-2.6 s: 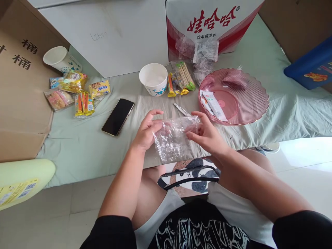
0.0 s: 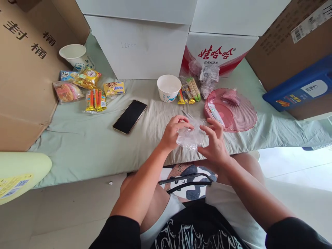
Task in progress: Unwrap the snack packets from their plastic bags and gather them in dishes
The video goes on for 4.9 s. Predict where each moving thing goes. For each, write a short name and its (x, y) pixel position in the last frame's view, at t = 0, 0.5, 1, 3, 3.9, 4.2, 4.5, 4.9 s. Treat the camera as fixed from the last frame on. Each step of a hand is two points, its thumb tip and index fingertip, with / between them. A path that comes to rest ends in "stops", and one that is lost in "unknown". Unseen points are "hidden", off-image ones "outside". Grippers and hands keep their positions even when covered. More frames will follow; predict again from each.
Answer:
clear plastic wrap: (191, 136) (197, 136) (197, 122) hidden hidden hidden hidden hidden
green-edged snack packet: (192, 89) (192, 89) (192, 89) (210, 87) (201, 133) (195, 127) (198, 133) (198, 135)
clear plastic wrap: (191, 86) (191, 86) (191, 86) (206, 66) (202, 135) (194, 130) (198, 136) (199, 138)
left hand: (191, 131)/(194, 131) (197, 136)/(196, 136) (190, 129)/(185, 116) (188, 119)/(185, 120) (201, 149)/(201, 139) (201, 141)/(191, 120) (195, 146)/(202, 132) (197, 146)/(201, 135)
right hand: (197, 142)/(196, 129) (196, 138)/(196, 136) unknown

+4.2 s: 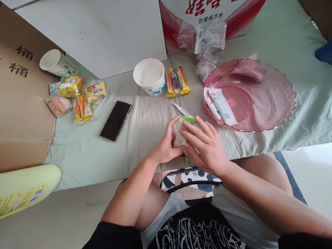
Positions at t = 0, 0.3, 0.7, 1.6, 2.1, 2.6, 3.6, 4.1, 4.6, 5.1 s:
green-edged snack packet: (184, 130) (188, 137) (191, 137) (194, 139) (190, 136) (190, 136) (181, 134) (188, 139) (176, 136) (176, 135)
clear plastic wrap: (183, 135) (187, 141) (191, 141) (195, 145) (192, 142) (192, 142) (183, 139) (189, 144) (178, 142) (178, 141)
white utility knife: (183, 111) (183, 111) (183, 111) (183, 111) (183, 111) (183, 111) (183, 111) (191, 118) (192, 121) (208, 156)
left hand: (191, 150)/(182, 118) (187, 154)/(193, 138) (189, 153)/(194, 139) (197, 146)/(193, 134) (190, 146)/(187, 133) (189, 143)/(187, 132) (183, 139)/(176, 125) (185, 141)/(182, 131) (177, 145)/(171, 133) (177, 144)/(174, 134)
right hand: (187, 145)/(175, 133) (193, 160)/(182, 144) (201, 154)/(192, 147) (203, 151)/(193, 143) (201, 152)/(197, 135) (201, 153)/(195, 139) (194, 149)/(195, 129) (205, 139)/(199, 127) (200, 132)/(196, 130) (209, 162)/(205, 167)

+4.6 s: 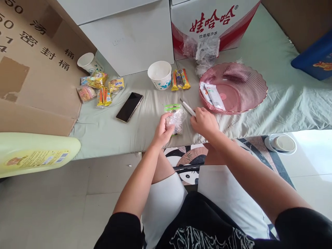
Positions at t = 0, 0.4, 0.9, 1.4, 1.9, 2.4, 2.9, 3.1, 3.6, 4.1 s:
green-edged snack packet: (175, 118) (175, 118) (175, 117) (179, 125) (181, 130) (174, 124) (173, 127) stops
clear plastic wrap: (176, 121) (176, 121) (176, 120) (180, 125) (175, 126) (168, 124) (171, 129) (165, 132) (166, 135) (159, 135)
white utility knife: (189, 109) (195, 121) (187, 141) (200, 116) (187, 111) stops
left hand: (175, 124)/(171, 116) (175, 125)/(173, 117) (175, 125)/(170, 120) (174, 126)/(166, 117) (164, 120)/(163, 122) (155, 127)/(152, 119) (151, 143)/(152, 145) (155, 143)/(153, 135) (152, 151)/(153, 148) (154, 154)/(154, 147)
right hand: (194, 117)/(192, 117) (196, 128)/(195, 137) (189, 147)/(193, 158) (206, 125)/(202, 120) (193, 134)/(188, 123) (198, 127)/(197, 111) (201, 139)/(193, 138) (186, 129)/(180, 116) (208, 143)/(202, 145) (182, 136)/(177, 138)

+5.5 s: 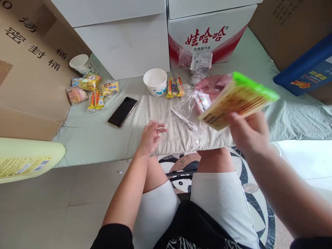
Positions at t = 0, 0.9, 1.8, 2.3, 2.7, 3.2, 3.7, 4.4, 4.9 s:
green-edged snack packet: (239, 101) (213, 102) (220, 102) stops
clear plastic wrap: (169, 131) (160, 131) (169, 154) (174, 154) (167, 154) (164, 142) (166, 131) (171, 132) (172, 132)
left hand: (160, 122)/(157, 126) (163, 126)/(161, 130) (174, 150)/(169, 163) (167, 144)/(167, 151) (144, 133)/(147, 141) (137, 127)/(137, 131) (135, 119)/(138, 124) (150, 135)/(150, 131) (145, 145)/(144, 144)
right hand: (224, 112)/(216, 109) (215, 96)/(212, 99) (215, 120)/(213, 112) (194, 142)/(194, 134) (198, 155)/(200, 122) (203, 122)/(198, 124) (189, 133)/(188, 139) (200, 136)/(199, 148) (205, 136)/(203, 137)

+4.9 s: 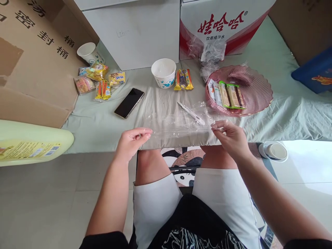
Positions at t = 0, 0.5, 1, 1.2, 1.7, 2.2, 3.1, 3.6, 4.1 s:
clear plastic wrap: (179, 124) (174, 126) (174, 133) (175, 134) (177, 143) (164, 139) (192, 135) (193, 136) (185, 126)
left hand: (152, 136)/(150, 135) (149, 140)/(148, 147) (149, 146)/(145, 152) (152, 151)/(140, 149) (157, 158)/(149, 148) (104, 140)/(134, 116) (168, 120)/(174, 136) (178, 133)/(172, 136) (180, 123)/(177, 122)
right hand: (213, 130)/(211, 131) (209, 125)/(206, 135) (204, 129)/(207, 123) (206, 132)/(198, 129) (200, 148)/(201, 141) (166, 144)/(169, 146) (198, 145)/(195, 147) (213, 148)/(209, 139) (197, 114)/(196, 107)

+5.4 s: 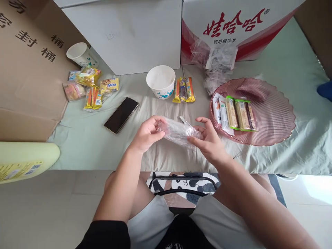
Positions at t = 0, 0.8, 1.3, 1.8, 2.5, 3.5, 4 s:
clear plastic wrap: (179, 132) (181, 137) (155, 70) (160, 83) hidden hidden hidden
yellow-orange snack packets in plastic: (184, 90) (184, 90) (184, 90) (184, 90) (189, 82) (179, 135) (182, 138)
left hand: (168, 134)/(165, 124) (175, 133)/(174, 134) (157, 81)/(153, 78) (172, 71)/(171, 68) (194, 91)/(188, 75) (180, 148)/(178, 118) (184, 141)/(174, 115)
right hand: (187, 136)/(193, 124) (180, 138)/(187, 125) (180, 138)/(180, 136) (179, 136)/(178, 136) (184, 140)/(183, 140) unknown

